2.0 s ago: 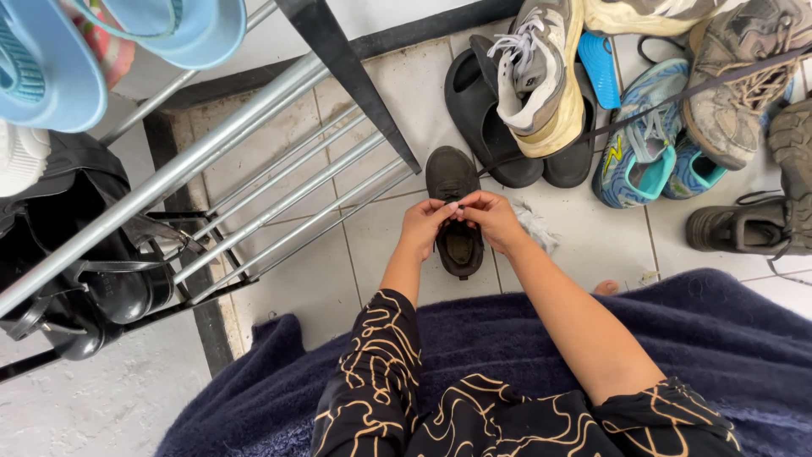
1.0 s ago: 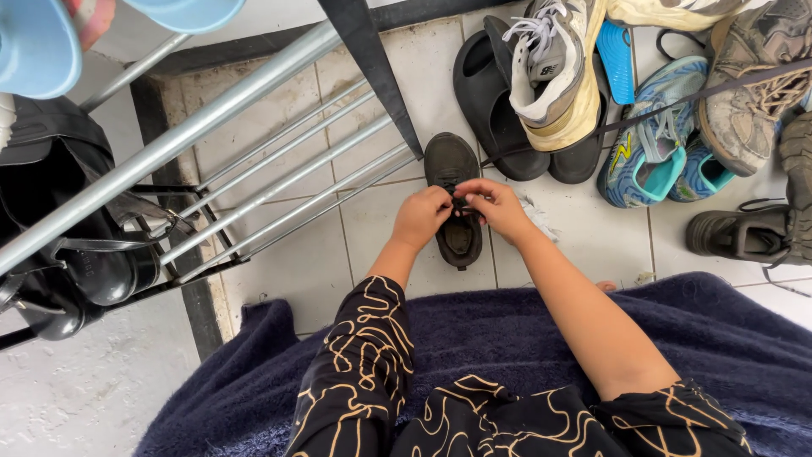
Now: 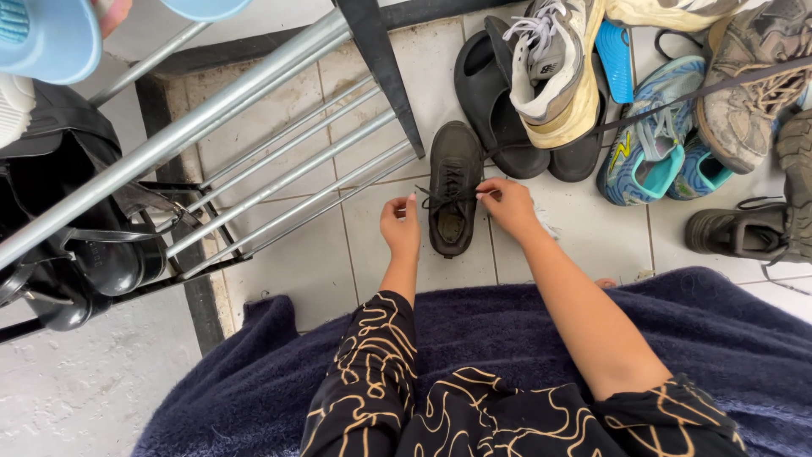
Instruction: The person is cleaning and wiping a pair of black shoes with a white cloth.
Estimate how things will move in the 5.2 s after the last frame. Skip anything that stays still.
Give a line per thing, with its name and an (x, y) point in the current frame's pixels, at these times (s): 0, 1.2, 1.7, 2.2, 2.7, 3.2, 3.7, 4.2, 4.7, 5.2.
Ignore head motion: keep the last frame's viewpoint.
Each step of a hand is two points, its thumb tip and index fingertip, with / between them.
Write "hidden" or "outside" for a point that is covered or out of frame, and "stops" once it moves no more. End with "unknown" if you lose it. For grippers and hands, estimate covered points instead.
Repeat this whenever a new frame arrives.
black lace-up sneaker: (454, 188) (505, 185) (496, 169) (501, 174) (487, 163) (480, 224) (488, 275) (489, 265) (486, 264) (478, 280)
white cloth: (547, 228) (590, 123) (571, 170) (584, 193) (515, 255) (662, 183) (571, 197) (521, 210) (499, 195) (456, 242)
left hand: (412, 195)/(410, 201) (441, 208)/(487, 211) (422, 211)/(472, 222) (418, 210)/(489, 208) (410, 207)/(459, 223) (487, 228)/(470, 213) (497, 284)/(507, 266) (492, 251)/(468, 257) (476, 246)/(450, 251) (466, 245)/(450, 237)
right hand: (481, 196)/(480, 194) (581, 157)/(583, 117) (579, 205)/(598, 167) (587, 225)/(613, 187) (530, 279)/(499, 268) (657, 200)/(715, 156) (596, 210)/(566, 201) (534, 233)/(533, 194) (509, 217)/(505, 180) (482, 255)/(466, 230)

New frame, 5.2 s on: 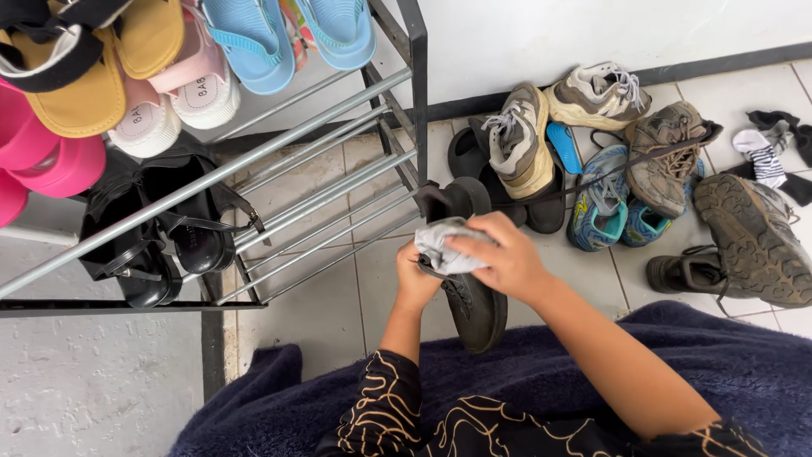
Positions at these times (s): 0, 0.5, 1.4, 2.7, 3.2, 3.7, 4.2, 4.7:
black lace-up sneaker: (469, 279) (458, 266) (447, 254) (495, 189) (465, 211) (488, 201) (496, 214) (498, 206)
white cloth: (450, 245) (440, 216) (494, 303) (463, 237) (493, 174) (526, 122) (540, 127) (577, 179)
left hand: (458, 253)/(445, 246) (442, 243)/(429, 243) (436, 231)/(422, 245) (475, 241)/(466, 230) (464, 238)/(458, 224) (461, 240)/(458, 230) (457, 237)/(464, 235) (461, 236)/(464, 242)
right hand: (470, 255)/(458, 230) (463, 236)/(443, 206) (524, 311)/(488, 306) (488, 249)/(461, 240) (519, 203)/(502, 168) (538, 148)/(525, 110) (550, 162)/(537, 128) (578, 189)/(580, 153)

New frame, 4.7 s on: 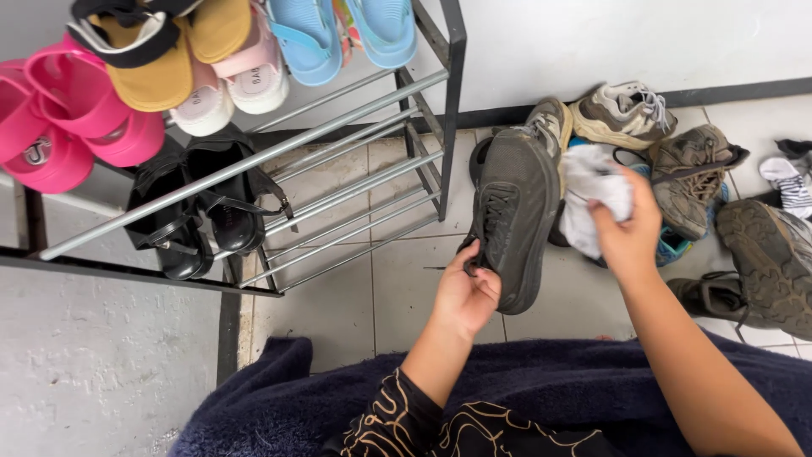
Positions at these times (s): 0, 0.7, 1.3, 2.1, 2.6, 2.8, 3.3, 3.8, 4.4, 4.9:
black lace-up sneaker: (514, 216) (438, 212) (373, 105) (395, 130) (414, 125) (391, 121) stops
black lace-up sneaker: (713, 296) (713, 296) (713, 296) (713, 296) (713, 296) (713, 296) (713, 296) (602, 199) (581, 182) (488, 181)
white cloth: (593, 194) (507, 251) (479, 246) (470, 193) (448, 200) (451, 206) (496, 197) (557, 226) (615, 187) (475, 280)
left hand: (476, 242)/(478, 248) (425, 272)/(439, 255) (355, 143)/(372, 114) (358, 165)/(347, 143) (383, 164)/(380, 134) (379, 199)/(369, 178) (429, 212)/(445, 205) (436, 213)/(447, 204) (455, 219)/(468, 219) (468, 218)/(446, 196)
right hand: (593, 205)/(597, 169) (490, 280)/(497, 220) (474, 260)/(489, 210) (464, 202)/(481, 165) (438, 208)/(451, 172) (445, 210)/(459, 177) (488, 202)/(504, 180) (552, 230)/(571, 220) (621, 183)/(621, 170) (493, 290)/(488, 269)

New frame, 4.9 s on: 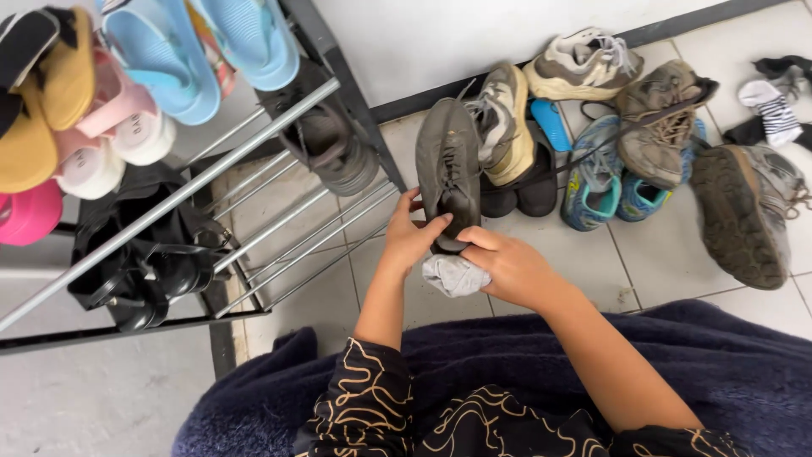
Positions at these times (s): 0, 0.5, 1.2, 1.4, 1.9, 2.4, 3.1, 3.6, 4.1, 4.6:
black lace-up sneaker: (449, 171) (456, 180) (462, 186) (463, 191) (466, 179) (432, 185) (443, 215) (445, 206) (456, 204) (451, 212)
white cloth: (455, 274) (531, 200) (520, 205) (520, 205) (509, 217) (548, 214) (511, 191) (577, 173) (579, 174) (492, 204)
left hand: (443, 209)/(419, 188) (443, 233)/(427, 202) (433, 220)/(428, 198) (454, 221)/(434, 205) (447, 222)/(456, 221) (402, 224)/(418, 227) (414, 235)/(458, 213) (388, 241)/(446, 222) (382, 237)/(442, 214) (393, 239)/(453, 223)
right hand: (475, 282)/(466, 261) (509, 211)/(541, 175) (503, 221)/(524, 177) (500, 220)/(523, 184) (488, 237)/(516, 203) (577, 186)/(536, 182) (509, 214)/(537, 159) (563, 193)/(565, 160) (574, 190)/(573, 163) (501, 231)/(484, 211)

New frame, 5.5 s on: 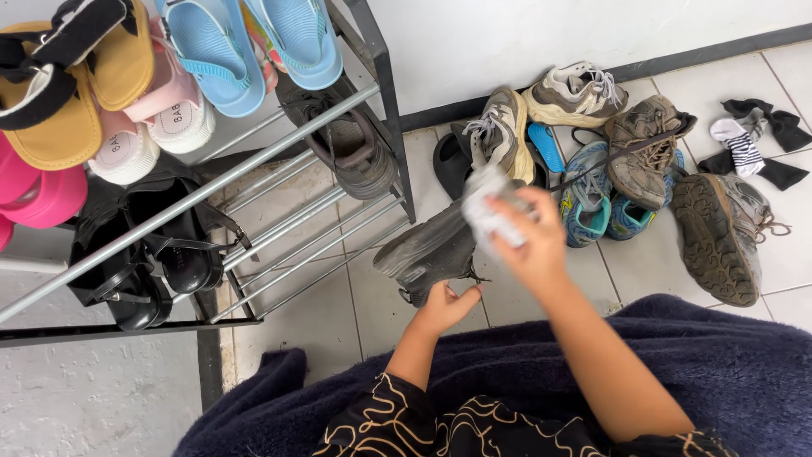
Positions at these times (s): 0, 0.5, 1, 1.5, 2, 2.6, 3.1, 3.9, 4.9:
black lace-up sneaker: (440, 244) (450, 238) (455, 232) (438, 237) (436, 234) (449, 193) (462, 202) (443, 203) (445, 223)
white cloth: (492, 209) (464, 235) (525, 189) (504, 198) (476, 211) (506, 212) (561, 182) (451, 286) (505, 226)
left hand: (480, 289)/(476, 277) (430, 288)/(464, 261) (408, 269)/(458, 235) (421, 279)/(451, 247) (411, 274)/(455, 246) (366, 253)/(428, 215) (370, 251)/(440, 228) (363, 252)/(424, 224) (403, 266)/(433, 275)
right hand: (493, 233)/(492, 199) (467, 268)/(460, 244) (528, 210)/(537, 176) (503, 229)/(508, 191) (479, 245)/(479, 206) (503, 245)/(506, 214) (555, 204)/(570, 164) (471, 314)/(438, 291) (506, 251)/(503, 212)

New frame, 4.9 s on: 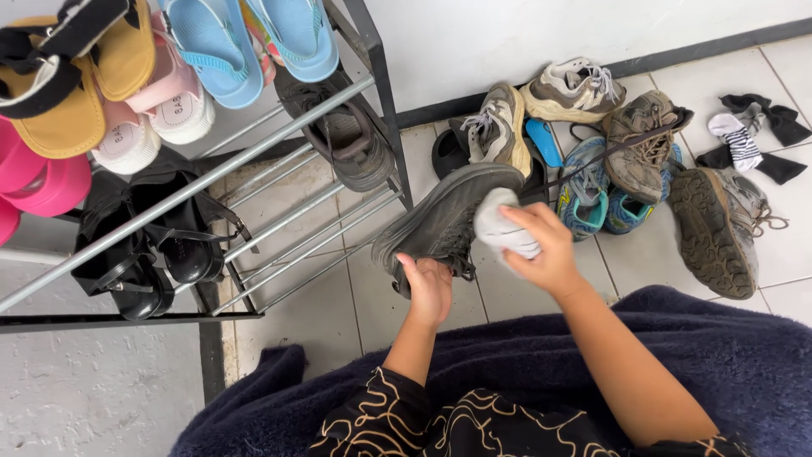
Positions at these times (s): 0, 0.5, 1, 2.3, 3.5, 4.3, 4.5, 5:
black lace-up sneaker: (444, 222) (437, 228) (428, 245) (436, 243) (429, 250) (436, 240) (439, 217) (444, 199)
white cloth: (504, 226) (551, 219) (448, 243) (490, 206) (506, 195) (541, 184) (508, 195) (556, 184)
left hand: (403, 266)/(432, 275) (460, 264)/(450, 231) (483, 289)/(479, 258) (483, 288)/(474, 261) (413, 294)/(442, 246) (411, 282)/(434, 241) (384, 265)/(449, 253) (355, 250)/(423, 216)
right hand: (504, 250)/(501, 211) (547, 226)/(553, 198) (455, 267)/(453, 227) (493, 224)/(496, 192) (512, 218)/(504, 187) (538, 205)/(540, 173) (505, 226)/(510, 188) (555, 202)/(566, 167)

